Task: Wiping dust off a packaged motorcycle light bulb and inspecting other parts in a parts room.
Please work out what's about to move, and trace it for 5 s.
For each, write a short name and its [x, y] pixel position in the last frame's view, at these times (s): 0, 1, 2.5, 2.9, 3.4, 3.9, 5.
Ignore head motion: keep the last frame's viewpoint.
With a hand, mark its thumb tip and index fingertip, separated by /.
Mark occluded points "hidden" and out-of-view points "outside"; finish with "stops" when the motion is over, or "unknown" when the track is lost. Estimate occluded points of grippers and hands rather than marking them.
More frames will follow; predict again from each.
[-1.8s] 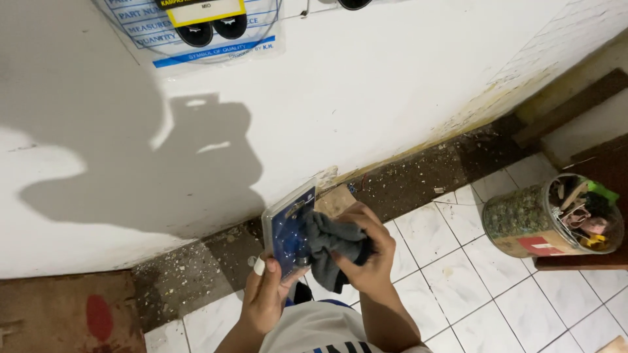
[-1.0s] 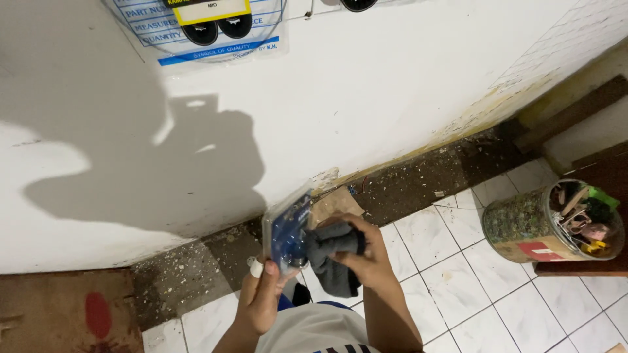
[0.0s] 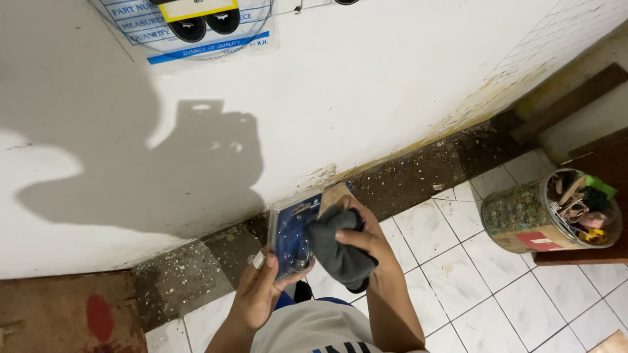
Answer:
light bulb in blue blister pack: [294, 235] [300, 234] [287, 213] [293, 213] [295, 216] [292, 213] [283, 208]
dark grey cloth: [341, 247] [343, 237] [305, 262] [321, 251] [334, 227] [323, 248] [309, 244]
left hand: [270, 256]/[296, 238] [275, 272]/[286, 248] [279, 248]/[285, 213] [280, 251]/[289, 220] [283, 250]/[292, 214] [285, 248]/[293, 212] [278, 245]/[283, 211]
right hand: [336, 236]/[338, 222] [333, 239]/[340, 220] [311, 283]/[306, 272] [321, 268]/[324, 246] [326, 228]/[339, 208] [317, 262]/[327, 245] [310, 267]/[306, 250]

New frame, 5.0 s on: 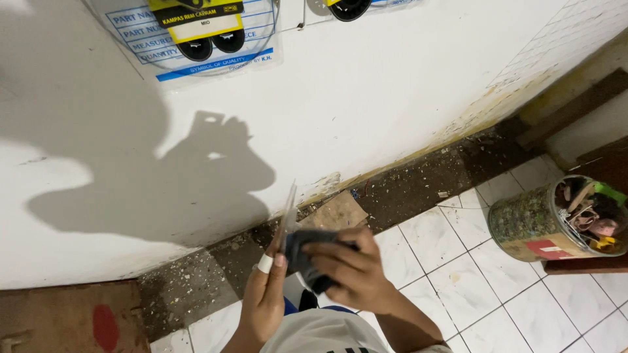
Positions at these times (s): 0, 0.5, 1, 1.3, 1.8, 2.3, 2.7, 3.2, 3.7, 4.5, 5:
light bulb in blue blister pack: [287, 221] [294, 232] [283, 232] [281, 227] [267, 223] [270, 227] [278, 241] [270, 235] [266, 215] [261, 223] [272, 232]
dark grey cloth: [314, 257] [330, 239] [334, 250] [372, 230] [341, 255] [322, 281] [332, 264] [327, 276] [313, 277] [308, 276] [347, 264]
left hand: [283, 258]/[288, 224] [275, 264]/[289, 243] [260, 248]/[291, 223] [256, 245]/[286, 216] [259, 248]/[267, 211] [271, 268]/[288, 246] [292, 280]/[272, 233] [283, 273]/[273, 227] [268, 254]/[278, 225] [284, 266]/[274, 253] [264, 264]/[273, 226]
right hand: [315, 280]/[311, 263] [323, 248]/[335, 228] [330, 259]/[339, 234] [384, 224]/[382, 199] [333, 271]/[343, 243] [306, 293]/[313, 264] [320, 266]/[325, 247] [310, 283]/[326, 256] [301, 278]/[316, 252] [300, 283]/[311, 256] [340, 275]/[353, 244]

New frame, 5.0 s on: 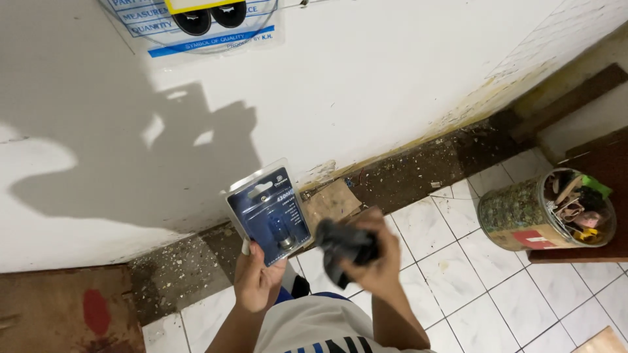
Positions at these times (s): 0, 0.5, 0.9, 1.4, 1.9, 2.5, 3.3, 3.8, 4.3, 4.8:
light bulb in blue blister pack: [269, 214] [280, 220] [292, 225] [288, 207] [272, 213] [275, 193] [262, 184] [262, 184] [262, 200] [264, 199]
dark grey cloth: [344, 248] [329, 248] [335, 237] [332, 225] [293, 211] [263, 228] [278, 223] [291, 234] [299, 230] [300, 234]
left hand: [260, 246]/[270, 208] [270, 255]/[282, 214] [281, 263]/[292, 254] [275, 234]/[289, 207] [263, 239]/[275, 239] [260, 241]/[274, 235] [259, 227]/[272, 206] [261, 228]/[270, 198] [251, 239]/[270, 189] [251, 234]/[270, 188]
right hand: [336, 259]/[350, 228] [318, 261]/[328, 240] [319, 244]/[334, 223] [320, 231]/[331, 203] [286, 219]/[295, 196] [254, 234]/[264, 214] [268, 237]/[279, 215] [286, 235]/[293, 206] [295, 227]/[307, 200] [294, 231]/[307, 204]

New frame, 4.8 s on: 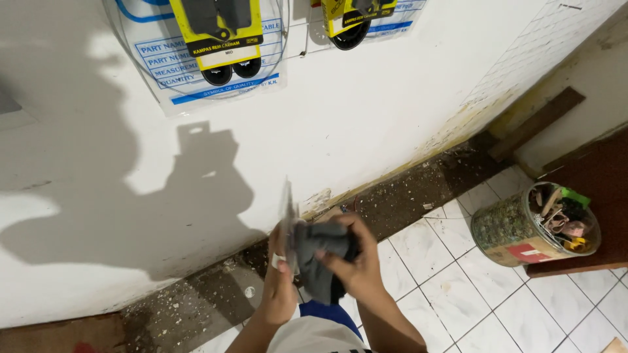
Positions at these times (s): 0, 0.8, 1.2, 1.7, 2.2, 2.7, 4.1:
light bulb in blue blister pack: [289, 227] [265, 218] [272, 213] [269, 222] [279, 221] [290, 225] [271, 221]
dark grey cloth: [325, 257] [346, 268] [319, 280] [324, 267] [346, 269] [322, 261] [307, 233]
left hand: [281, 260]/[293, 217] [236, 249]/[273, 205] [270, 254]/[281, 210] [261, 260]/[280, 208] [258, 257]/[282, 210] [286, 260]/[286, 210] [264, 252]/[279, 213]
right hand: [318, 255]/[328, 228] [340, 272]/[346, 241] [315, 293]/[321, 269] [318, 277]/[321, 249] [341, 276]/[352, 245] [318, 270]/[327, 239] [299, 245]/[300, 218]

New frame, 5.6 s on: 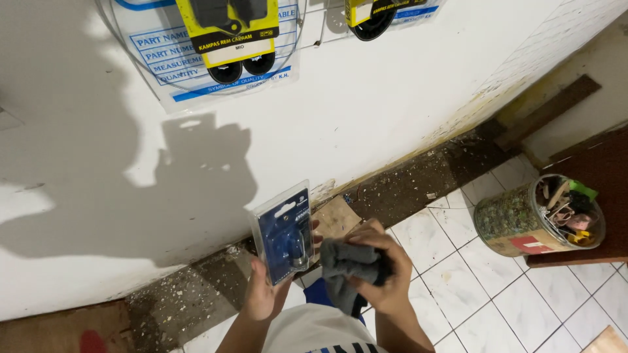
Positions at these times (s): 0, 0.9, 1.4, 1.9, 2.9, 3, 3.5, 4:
light bulb in blue blister pack: [285, 234] [298, 231] [299, 232] [289, 225] [248, 214] [250, 211] [256, 216] [264, 233]
dark grey cloth: [351, 271] [333, 268] [333, 268] [326, 267] [319, 245] [317, 267] [346, 247] [358, 275]
left hand: [254, 259]/[294, 217] [294, 275]/[295, 221] [293, 272]/[303, 221] [283, 259]/[286, 214] [228, 251]/[247, 195] [229, 249]/[246, 194] [239, 252]/[253, 199] [271, 291]/[273, 193]
right hand: [347, 277]/[357, 245] [326, 268]/[336, 237] [327, 266]/[335, 237] [318, 269]/[324, 235] [318, 253]/[325, 222] [306, 272]/[315, 253] [344, 250]/[351, 221] [353, 281]/[357, 252]

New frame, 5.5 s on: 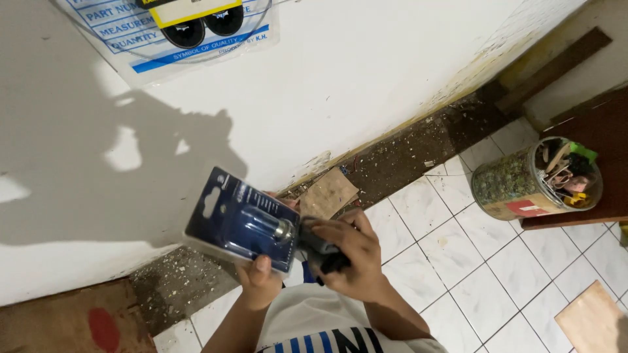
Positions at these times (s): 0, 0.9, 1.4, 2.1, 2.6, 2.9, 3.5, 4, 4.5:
light bulb in blue blister pack: [244, 221] [236, 217] [243, 219] [244, 208] [248, 206] [248, 199] [249, 204] [265, 198] [309, 226]
dark grey cloth: [322, 251] [319, 239] [325, 224] [328, 243] [320, 246] [307, 269] [311, 260] [351, 238] [364, 224]
left hand: [273, 255]/[229, 200] [251, 257]/[246, 192] [252, 259]/[247, 190] [249, 236]/[261, 183] [266, 235]/[265, 183] [261, 228]/[261, 186] [260, 232]/[259, 182] [270, 233]/[269, 209] [300, 252]/[299, 211]
right hand: [310, 259]/[314, 235] [311, 250]/[313, 225] [317, 232]/[318, 208] [316, 260]/[319, 231] [312, 263]/[309, 234] [311, 285]/[299, 263] [312, 280]/[304, 252] [344, 253]/[350, 224] [352, 232]/[366, 208]

